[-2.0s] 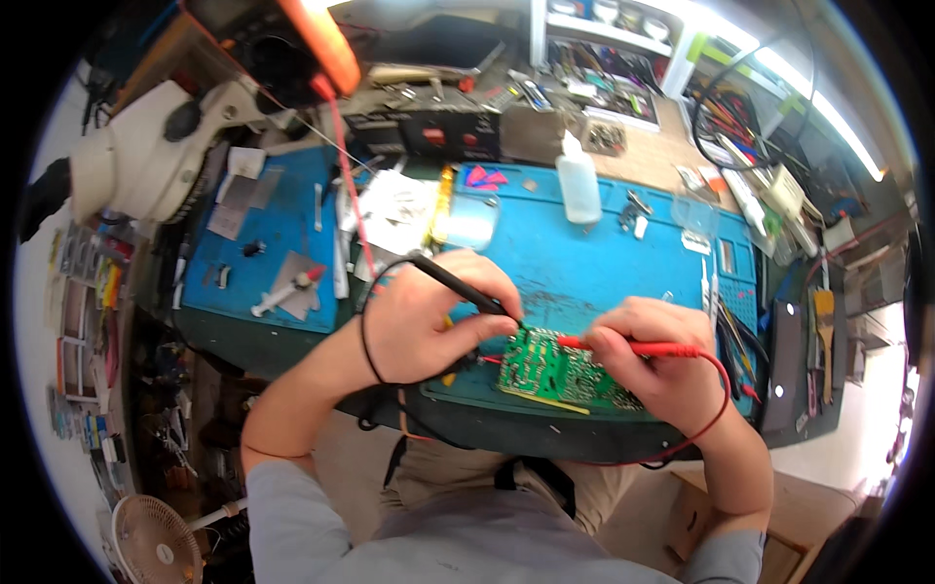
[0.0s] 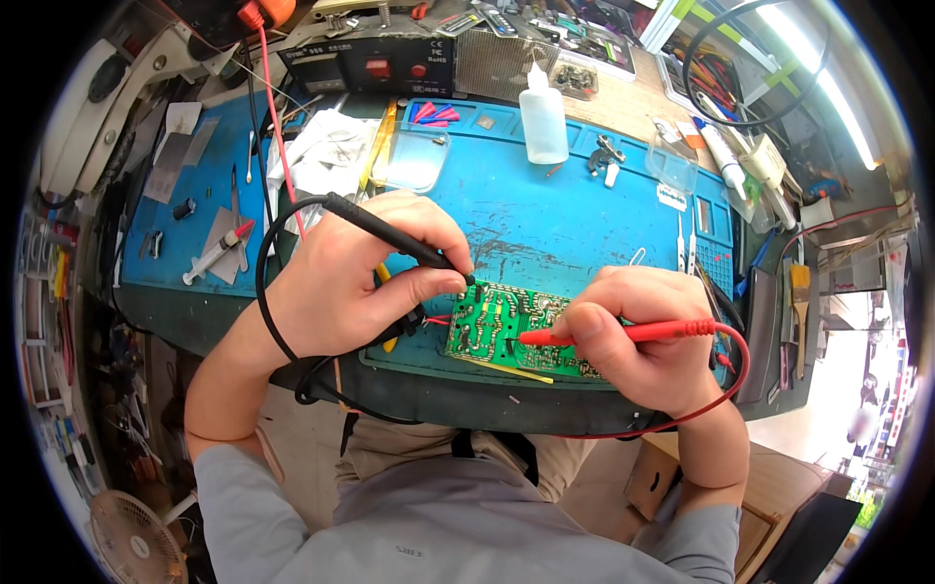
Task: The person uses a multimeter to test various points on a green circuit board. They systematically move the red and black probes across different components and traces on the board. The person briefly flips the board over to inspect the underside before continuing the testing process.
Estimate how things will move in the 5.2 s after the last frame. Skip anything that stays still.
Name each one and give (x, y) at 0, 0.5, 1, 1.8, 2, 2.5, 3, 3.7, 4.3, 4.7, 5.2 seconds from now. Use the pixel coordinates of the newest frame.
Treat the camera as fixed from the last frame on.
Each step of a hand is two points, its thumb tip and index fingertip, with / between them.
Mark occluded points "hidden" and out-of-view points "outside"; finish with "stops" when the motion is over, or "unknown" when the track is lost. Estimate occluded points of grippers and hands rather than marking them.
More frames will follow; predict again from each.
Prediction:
black multimeter probe: (392, 237) (389, 238) (363, 365) (340, 299) (366, 369) (359, 414) (347, 378) (344, 373) (370, 423) (367, 397) (389, 297)
red multimeter probe: (625, 333) (635, 318) (688, 355) (715, 343) (690, 390) (670, 415) (675, 418) (675, 420) (672, 424) (699, 403) (700, 327)
green circuit board with attached cables: (526, 334) (526, 334) (539, 331) (547, 292) (530, 338) (519, 391) (524, 395) (524, 396) (523, 380) (529, 361) (543, 302)
left hand: (450, 287)/(448, 270) (451, 279)/(447, 267) (397, 354)/(386, 302) (390, 322)/(391, 256) (373, 358)/(380, 311) (362, 403)/(365, 389) (367, 405)/(368, 394) (363, 402)/(369, 394) (372, 402)/(370, 387) (380, 370)/(371, 349) (391, 278)/(397, 250)
right hand: (560, 321)/(571, 333) (580, 304)/(586, 303) (650, 365)/(668, 332) (681, 341)/(680, 321) (661, 388)/(662, 370) (638, 422)/(640, 409) (641, 421)/(648, 410) (644, 429)/(653, 413) (639, 417)/(650, 406) (675, 380)/(681, 368) (677, 309)/(676, 297)

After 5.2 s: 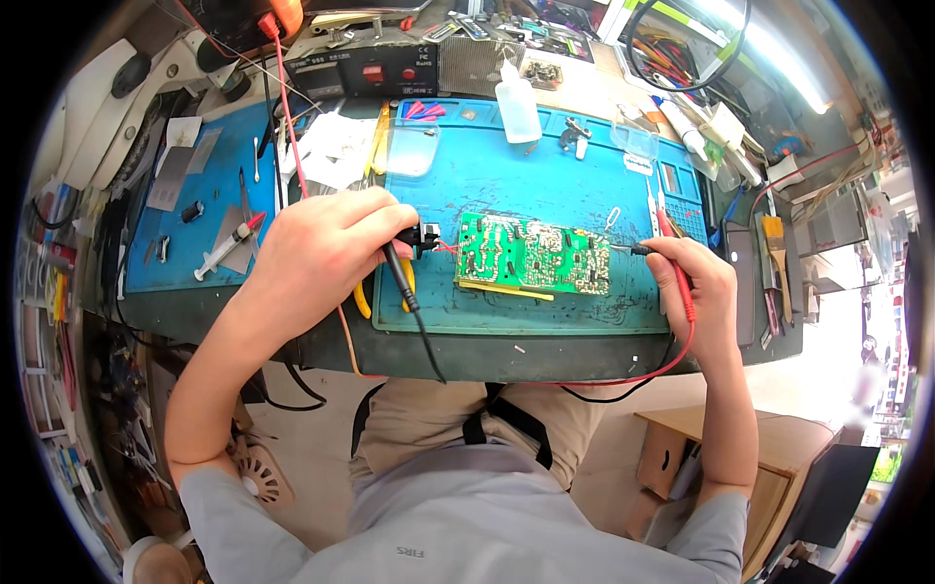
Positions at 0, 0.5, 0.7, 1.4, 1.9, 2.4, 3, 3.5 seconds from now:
black multimeter probe: (396, 267) (384, 266) (369, 250) (341, 185) (335, 217) (343, 224) stops
red multimeter probe: (679, 270) (704, 228) (699, 171) (631, 214) (614, 252) (615, 249) (616, 248) (612, 241)
left hand: (396, 251)/(402, 223) (397, 259)/(401, 217) (409, 244)/(405, 196) (401, 204)/(397, 176) (405, 273)/(392, 222) (414, 268)/(396, 224) unknown
right hand: (655, 257)/(653, 247) (671, 213)/(670, 185) (666, 151)/(651, 115) (603, 216)/(601, 215) (576, 261)/(583, 256) (576, 248)/(582, 249) (576, 243)/(584, 247) (570, 237)/(581, 240)

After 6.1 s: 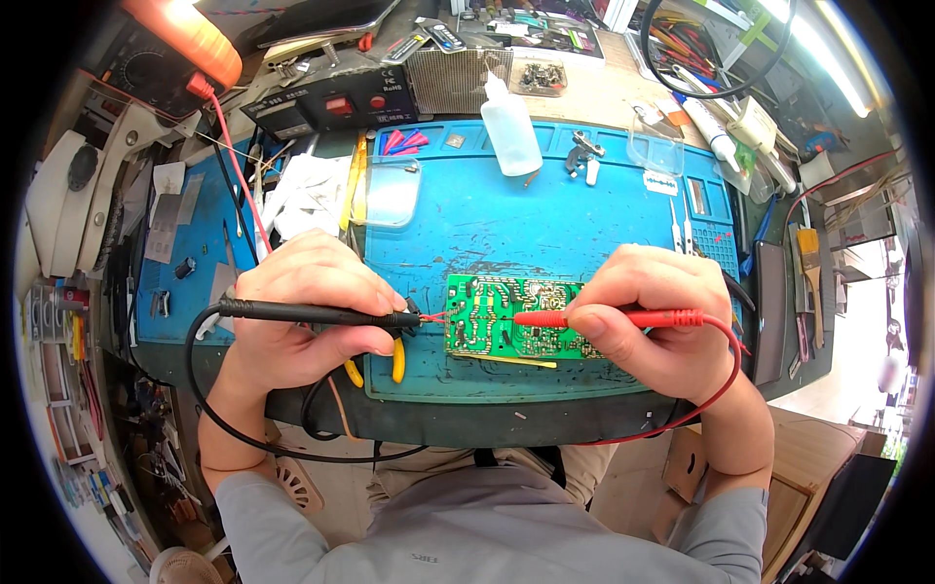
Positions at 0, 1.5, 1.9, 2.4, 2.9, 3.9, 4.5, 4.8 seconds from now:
black multimeter probe: hidden hidden (323, 320) (324, 321) (325, 321) (363, 269) stops
red multimeter probe: (614, 318) (600, 353) (600, 354) (600, 355) (603, 351) stops
right hand: (561, 322)/(582, 317) (556, 358)/(570, 351) stops

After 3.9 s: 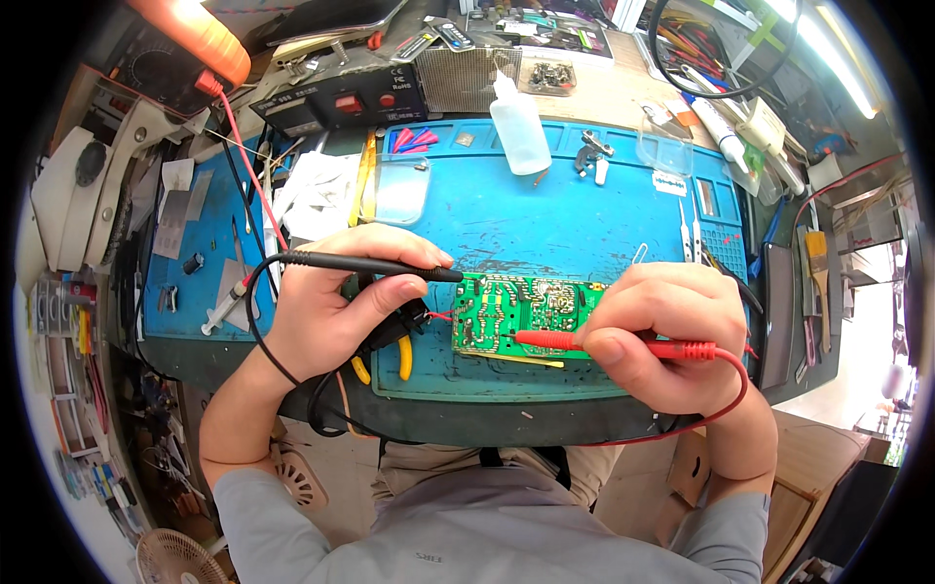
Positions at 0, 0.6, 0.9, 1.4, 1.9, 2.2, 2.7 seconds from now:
black multimeter probe: (371, 266) (373, 262) (374, 264) (373, 268) (376, 268) (375, 270) (392, 269)
red multimeter probe: (618, 345) (617, 348) (614, 348) (607, 353) (609, 354) (603, 366) (597, 360)
left hand: (425, 292)/(424, 267) (422, 286)/(428, 263) (425, 288)/(429, 265) (432, 292)/(428, 272) (431, 291)/(431, 271) (433, 292)/(434, 271) (441, 289)/(446, 272)
right hand: (576, 340)/(594, 339) (582, 346)/(594, 344) (573, 345)/(590, 344) (559, 346)/(581, 348) (561, 346)/(584, 348) (563, 354)/(587, 357) (562, 352)/(592, 356)

